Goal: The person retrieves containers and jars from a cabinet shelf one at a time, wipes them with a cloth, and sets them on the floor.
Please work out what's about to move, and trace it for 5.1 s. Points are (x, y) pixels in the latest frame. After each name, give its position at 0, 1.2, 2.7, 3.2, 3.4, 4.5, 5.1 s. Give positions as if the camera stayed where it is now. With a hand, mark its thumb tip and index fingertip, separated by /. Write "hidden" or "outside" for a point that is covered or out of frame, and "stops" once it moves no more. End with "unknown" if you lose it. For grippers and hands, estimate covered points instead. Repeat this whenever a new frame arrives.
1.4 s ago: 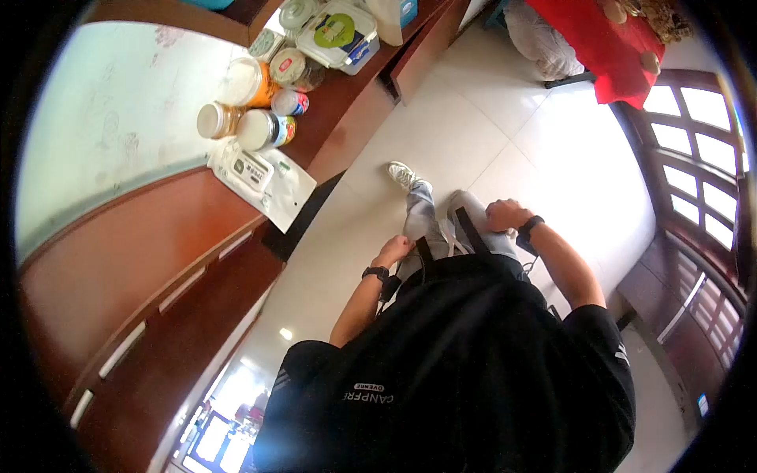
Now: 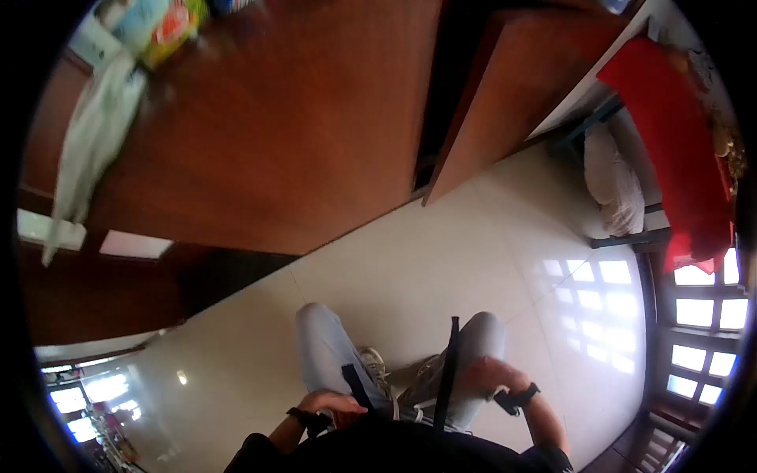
beige striped cloth: hidden (385, 355) (386, 355) (388, 359) (377, 400) (384, 344) (400, 342)
left hand: (367, 408)/(353, 419) (355, 358)/(349, 363) (357, 350)/(360, 342) (380, 340)/(392, 328) (361, 333)/(368, 311) (448, 416)/(468, 399) (390, 386)/(387, 375)
right hand: (465, 377)/(461, 373) (411, 362)/(417, 333) (428, 344)/(420, 339) (393, 356)/(397, 336) (430, 352)/(433, 343) (381, 359)/(382, 335) (397, 363)/(399, 336)

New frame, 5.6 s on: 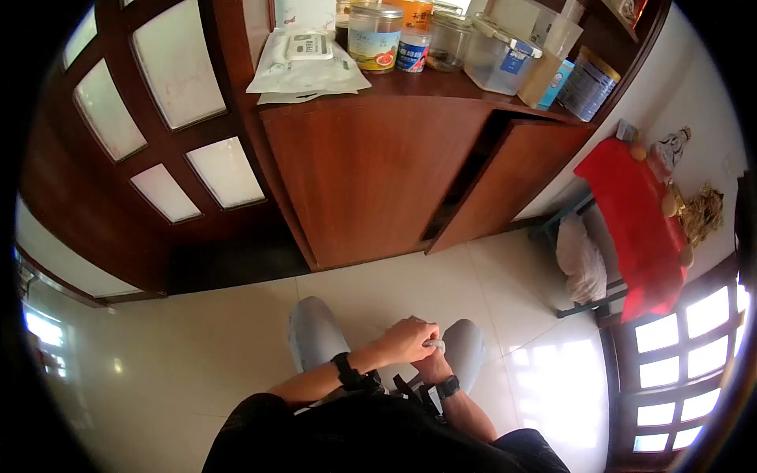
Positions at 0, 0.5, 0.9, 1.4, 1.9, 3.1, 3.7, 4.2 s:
beige striped cloth: (434, 344) (431, 333) (432, 349) (446, 359) (442, 355) (500, 351) (457, 333) (411, 301)
clear labelled jar with silver lid: (374, 39) (374, 39) (374, 39) (371, 38) (408, 6) (482, 301) (432, 295) (382, 271)
left hand: (433, 346)/(436, 335) (468, 214)/(478, 158) (407, 14)/outside (392, 30)/outside (435, 1)/outside (482, 280)/(493, 267) (427, 270)/(431, 276) (389, 265)/(389, 262)
right hand: (409, 352)/(405, 342) (433, 333)/(422, 322) (422, 348)/(418, 334) (429, 354)/(431, 342) (427, 347)/(427, 334) (468, 347)/(483, 331) (449, 344)/(461, 327) (409, 327)/(411, 306)

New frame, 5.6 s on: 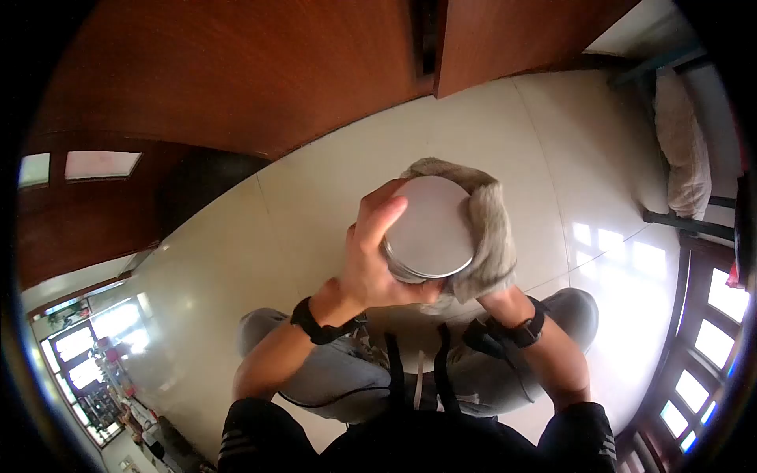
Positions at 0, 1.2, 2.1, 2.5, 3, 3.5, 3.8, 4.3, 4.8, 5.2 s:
beige striped cloth: (487, 231) (493, 249) (523, 220) (484, 183) (541, 217) (494, 246) (451, 263) (457, 278) (460, 271) (471, 278)
clear labelled jar with silver lid: (428, 231) (428, 225) (438, 191) (464, 261) (447, 214) (368, 193) (347, 211) (329, 245) (337, 239) (351, 245)
left hand: (443, 281)/(403, 201) (443, 271)/(469, 233) (434, 231)/(427, 148) (464, 282)/(423, 218) (462, 310)/(364, 142) (301, 180)/(352, 151) (281, 182)/(328, 134) (299, 183)/(320, 173) (316, 180)/(333, 166) (331, 193)/(353, 181)
right hand: (436, 251)/(448, 197) (436, 261)/(441, 209) (491, 252)/(503, 199) (465, 244)/(463, 195) (497, 236)/(508, 200) (444, 276)/(464, 224) (404, 291)/(415, 230) (395, 275)/(412, 223) (403, 291)/(414, 237) (406, 290)/(413, 240)

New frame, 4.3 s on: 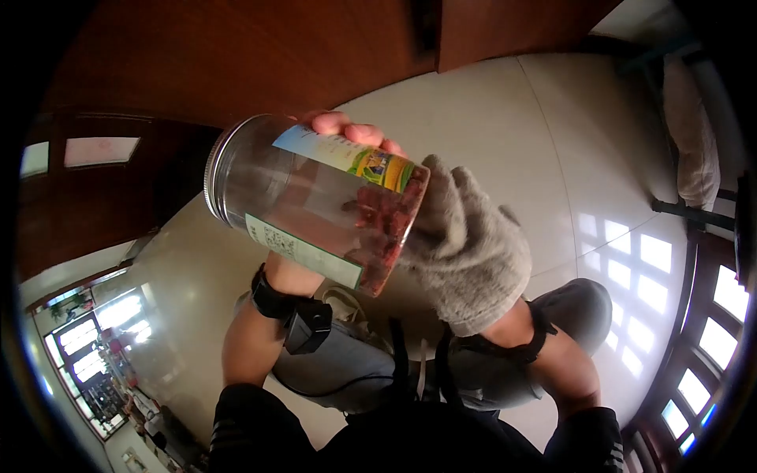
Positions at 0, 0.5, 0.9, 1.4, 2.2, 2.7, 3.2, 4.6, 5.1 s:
beige striped cloth: (467, 246) (470, 241) (482, 250) (472, 226) (482, 250) (444, 259) (463, 238) (441, 233) (486, 214)
clear labelled jar with silver lid: (317, 203) (326, 197) (341, 205) (323, 219) (329, 255) (332, 181) (355, 185) (352, 160) (428, 142)
left hand: (285, 135)/(306, 117) (305, 132)/(322, 110) (321, 145)/(345, 128) (320, 114)/(305, 137) (332, 125)/(316, 179) (298, 122)/(329, 116) (292, 125)/(373, 140) (261, 133)/(338, 103) (433, 171)/(389, 83)
right hand: (395, 243)/(414, 180) (404, 264)/(417, 200) (407, 263)/(417, 205) (402, 257)/(405, 197) (412, 283)/(415, 202) (400, 246)/(399, 221) (439, 229)/(433, 195) (413, 244)/(416, 195) (486, 176)/(465, 168)

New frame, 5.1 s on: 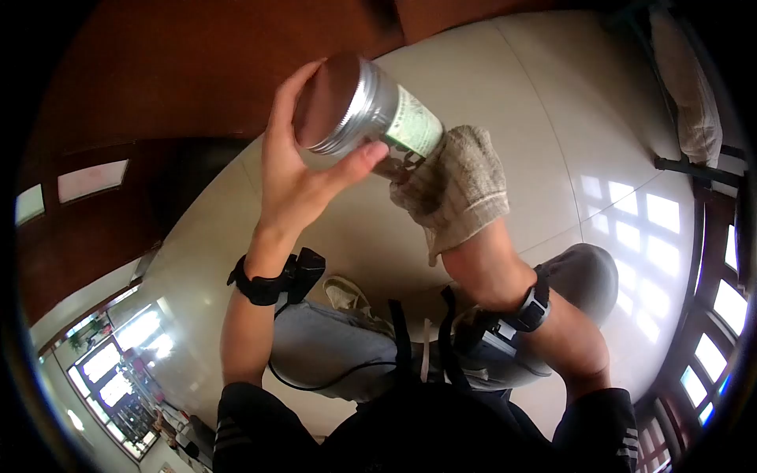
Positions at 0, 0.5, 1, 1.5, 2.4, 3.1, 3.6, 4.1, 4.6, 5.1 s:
beige striped cloth: (459, 187) (414, 206) (407, 209) (401, 206) (484, 230) (520, 228) (529, 245) (499, 234) (519, 241) (612, 254)
clear labelled jar with silver lid: (369, 118) (345, 118) (361, 147) (341, 144) stops
left hand: (376, 149)/(322, 66) (359, 136)/(334, 92) (366, 162)/(343, 129) (299, 86)/(223, 35) unknown
right hand: (452, 146)/(431, 140) (392, 187)/(381, 174) (397, 199)/(383, 190) (369, 194)/(358, 199) (399, 235)/(443, 223) (446, 228)/(471, 216) (483, 238)/(499, 218) (483, 188)/(490, 203) (501, 196)/(519, 207) (644, 228)/(607, 150)

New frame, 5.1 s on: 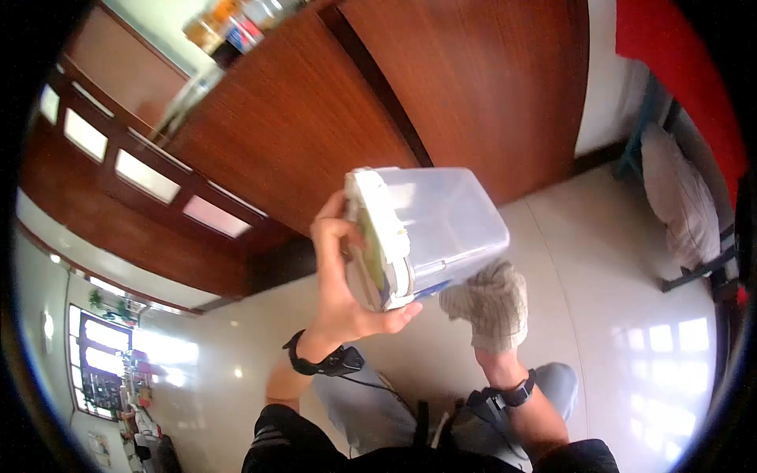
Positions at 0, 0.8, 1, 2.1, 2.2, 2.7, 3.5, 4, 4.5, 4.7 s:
beige striped cloth: (491, 303) (457, 335) (472, 313) (484, 308) (482, 305) (469, 302) (469, 309) (467, 307) (476, 307) (465, 311)
clear plastic box with white clip lid: (423, 234) (407, 296) (422, 321) (428, 317) (429, 314) (411, 284) (408, 287) (411, 297) (404, 304) (399, 294)
left hand: (413, 302)/(361, 227) (373, 327)/(373, 295) (389, 353)/(374, 287) (392, 336)/(392, 286) (396, 338)/(391, 284) (398, 305)/(376, 262) (399, 310)/(368, 263) (408, 322)/(378, 273) (409, 327)/(362, 282) (403, 320)/(364, 275)
right hand: (496, 292)/(491, 275) (420, 354)/(440, 316) (435, 331)/(445, 298) (436, 333)/(444, 306) (439, 325)/(443, 302) (451, 299)/(457, 281) (446, 313)/(447, 290) (448, 316)/(445, 293) (454, 310)/(460, 291) (448, 306)/(452, 289)

